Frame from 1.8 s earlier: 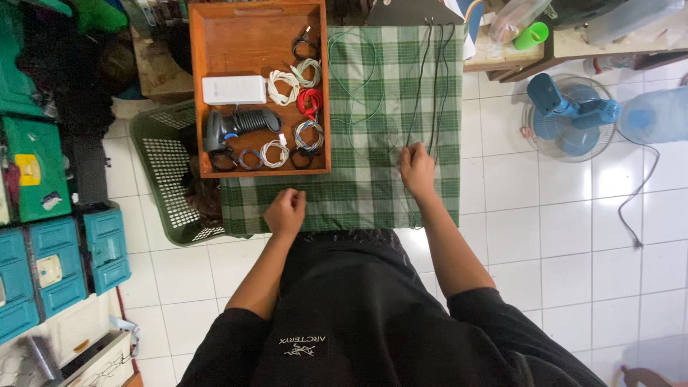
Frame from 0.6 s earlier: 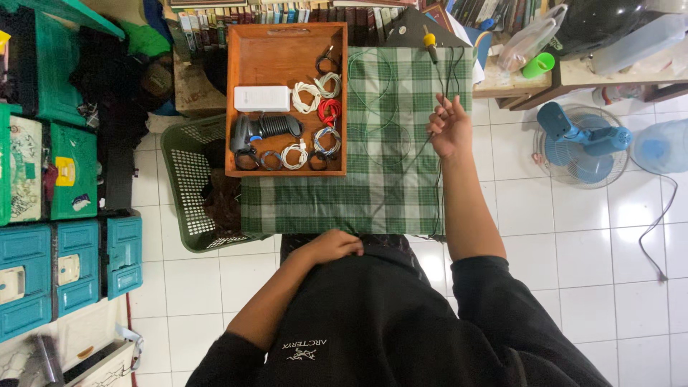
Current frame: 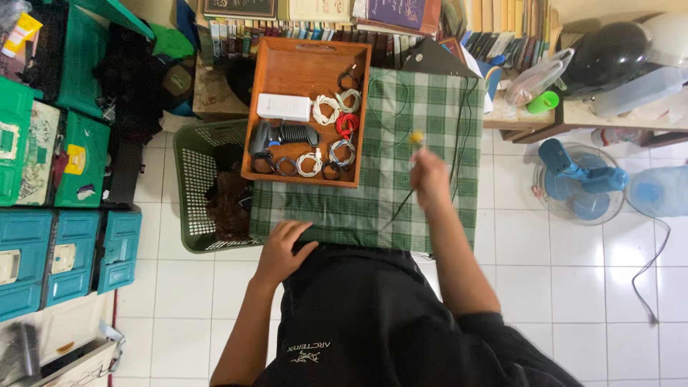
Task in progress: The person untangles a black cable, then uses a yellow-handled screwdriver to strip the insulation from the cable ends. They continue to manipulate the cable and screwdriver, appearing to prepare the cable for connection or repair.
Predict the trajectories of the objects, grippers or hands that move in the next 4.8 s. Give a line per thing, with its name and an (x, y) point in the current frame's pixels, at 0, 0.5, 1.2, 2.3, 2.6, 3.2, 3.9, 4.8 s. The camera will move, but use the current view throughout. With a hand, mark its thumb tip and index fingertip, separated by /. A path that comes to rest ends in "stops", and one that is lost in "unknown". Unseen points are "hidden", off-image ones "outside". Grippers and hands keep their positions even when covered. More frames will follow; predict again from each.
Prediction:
yellow-handled soldering iron with black cord: (417, 143) (338, 216) (318, 189) (303, 175) (312, 190) (311, 197) (333, 236) (341, 207)
left hand: (319, 245)/(313, 223) (347, 224)/(343, 215) (330, 194)/(325, 179) (295, 179)/(311, 181) (277, 178)/(303, 185) (272, 196)/(275, 126) (337, 242)/(327, 246) (357, 208)/(352, 197)
right hand: (422, 153)/(414, 162) (356, 209)/(354, 227) (338, 192)/(339, 215) (331, 203)/(330, 199) (329, 209)/(329, 214) (331, 216)/(340, 221) (339, 237)/(342, 249) (360, 206)/(360, 203)

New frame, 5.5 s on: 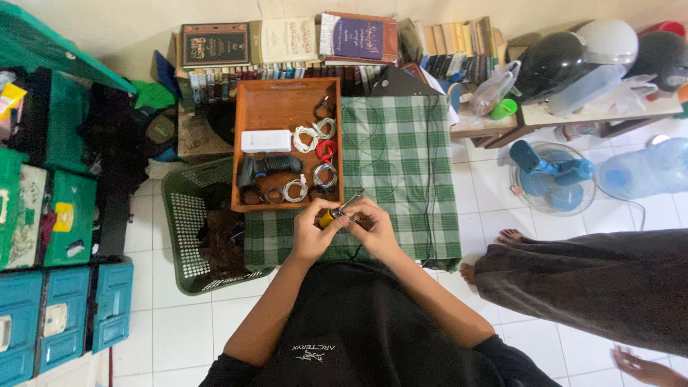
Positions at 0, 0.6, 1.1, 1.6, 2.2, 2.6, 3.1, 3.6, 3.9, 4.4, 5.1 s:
yellow-handled soldering iron with black cord: (329, 216) (336, 215) (339, 222) (343, 211) (335, 219) (337, 205) (341, 208) (339, 203) (338, 213) (333, 209) (339, 223)
left hand: (347, 217)/(339, 207) (344, 207)/(339, 208) (334, 206)/(342, 235) (342, 214)/(341, 223) (335, 209)/(342, 224) (342, 208)/(345, 218) (343, 203)/(346, 215) (338, 204)/(340, 209) (332, 200)/(341, 213) (336, 213)/(332, 215) (334, 210)/(342, 233)

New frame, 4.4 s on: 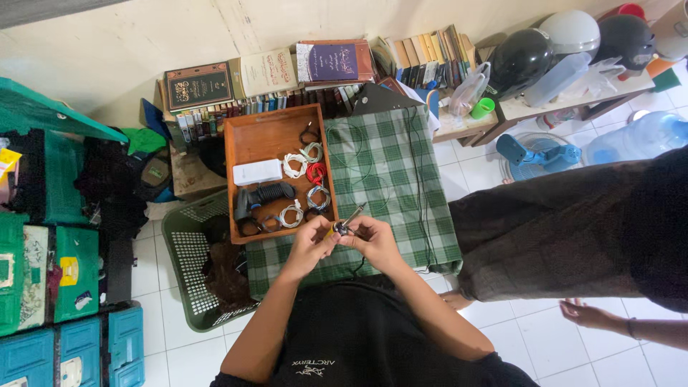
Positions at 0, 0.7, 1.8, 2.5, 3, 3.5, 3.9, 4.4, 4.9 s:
yellow-handled soldering iron with black cord: (335, 229) (343, 242) (336, 234) (341, 242) (338, 243) (336, 238) (330, 232) (333, 218) (329, 223)
left hand: (338, 233)/(335, 235) (336, 230)/(347, 251) (346, 242)/(343, 232) (339, 233)/(348, 230) (336, 232)/(344, 231) (332, 233)/(337, 230) (333, 233)/(327, 228) (330, 222)/(329, 212) (318, 215)/(329, 210)
right hand: (344, 240)/(348, 232) (352, 245)/(349, 233) (345, 236)/(350, 233) (351, 241)/(355, 238) (347, 240)/(353, 234) (343, 239)/(347, 234) (338, 236)/(346, 234) (347, 219)/(347, 214) (343, 205)/(345, 204)

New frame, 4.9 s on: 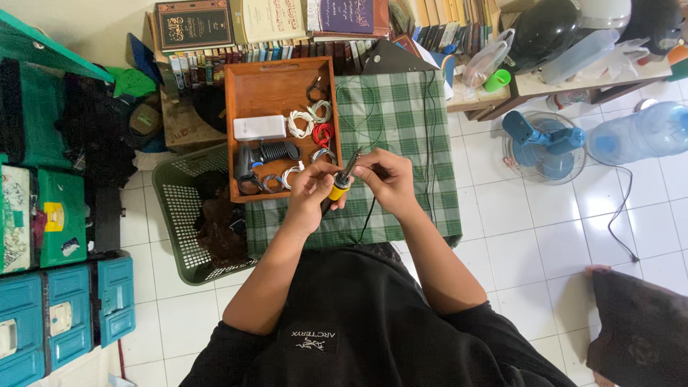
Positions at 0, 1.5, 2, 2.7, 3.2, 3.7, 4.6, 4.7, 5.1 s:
yellow-handled soldering iron with black cord: (340, 187) (358, 211) (361, 214) (367, 216) (353, 213) (355, 212) (343, 206) stops
left hand: (329, 178)/(340, 173) (348, 195)/(368, 203) (351, 199)/(373, 212) (358, 201)/(379, 213) (343, 199)/(367, 209) (345, 198)/(365, 208) (332, 191)/(353, 201) (334, 193)/(350, 199) (332, 197)/(342, 197)
right hand: (356, 169)/(358, 169) (381, 169)/(380, 166) (376, 180)/(376, 173) (390, 190)/(379, 183) (397, 188)/(396, 182) (373, 198)/(368, 192) (364, 194)/(366, 192) (363, 196)/(366, 195) (362, 191)/(364, 188)

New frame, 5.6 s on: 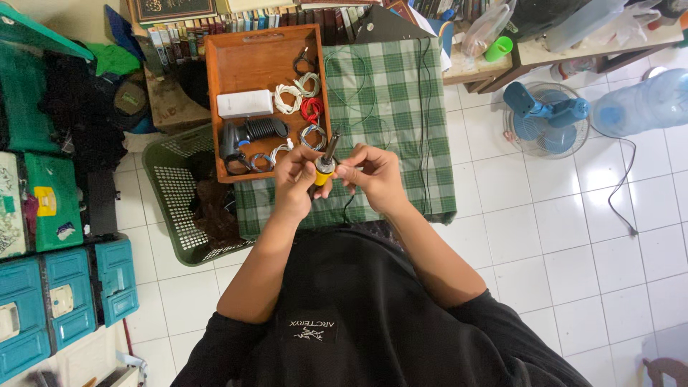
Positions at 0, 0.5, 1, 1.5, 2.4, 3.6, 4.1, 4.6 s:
yellow-handled soldering iron with black cord: (324, 171) (331, 161) (330, 167) (326, 197) (328, 169) stops
left hand: (310, 165)/(323, 163) (341, 168)/(327, 153) (337, 175)/(330, 166) (321, 188)/(330, 210) (325, 174)/(332, 178) (336, 177)/(330, 165) (329, 175)/(326, 179) (338, 176)/(326, 168)
right hand: (340, 170)/(342, 167) (343, 177)/(348, 162) (340, 180)/(340, 160) (338, 204)/(329, 181) (338, 179)/(337, 178) (337, 177)/(341, 184) (336, 182)/(339, 184) (342, 176)/(342, 178)

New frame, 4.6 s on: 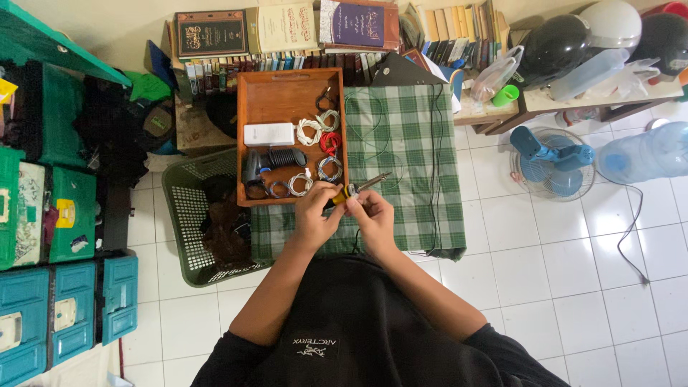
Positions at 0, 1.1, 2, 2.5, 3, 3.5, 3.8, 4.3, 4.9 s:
yellow-handled soldering iron with black cord: (344, 193) (341, 206) (345, 208) (345, 187) (343, 180) (348, 177) (347, 193) (340, 190) (344, 197)
left hand: (349, 201)/(338, 192) (330, 197)/(342, 219) (335, 198)/(347, 215) (332, 180)/(346, 200) (334, 175)/(346, 193) (332, 168)/(348, 189) (330, 178)/(352, 201) (334, 196)/(346, 202) (337, 200)/(347, 207)
right hand: (352, 200)/(351, 202) (350, 207)/(352, 207) (354, 210)/(353, 207) (354, 185)/(353, 185) (355, 175)/(353, 179) (359, 173)/(352, 173) (361, 188)/(351, 181) (355, 189)/(354, 188) (356, 199)/(355, 195)

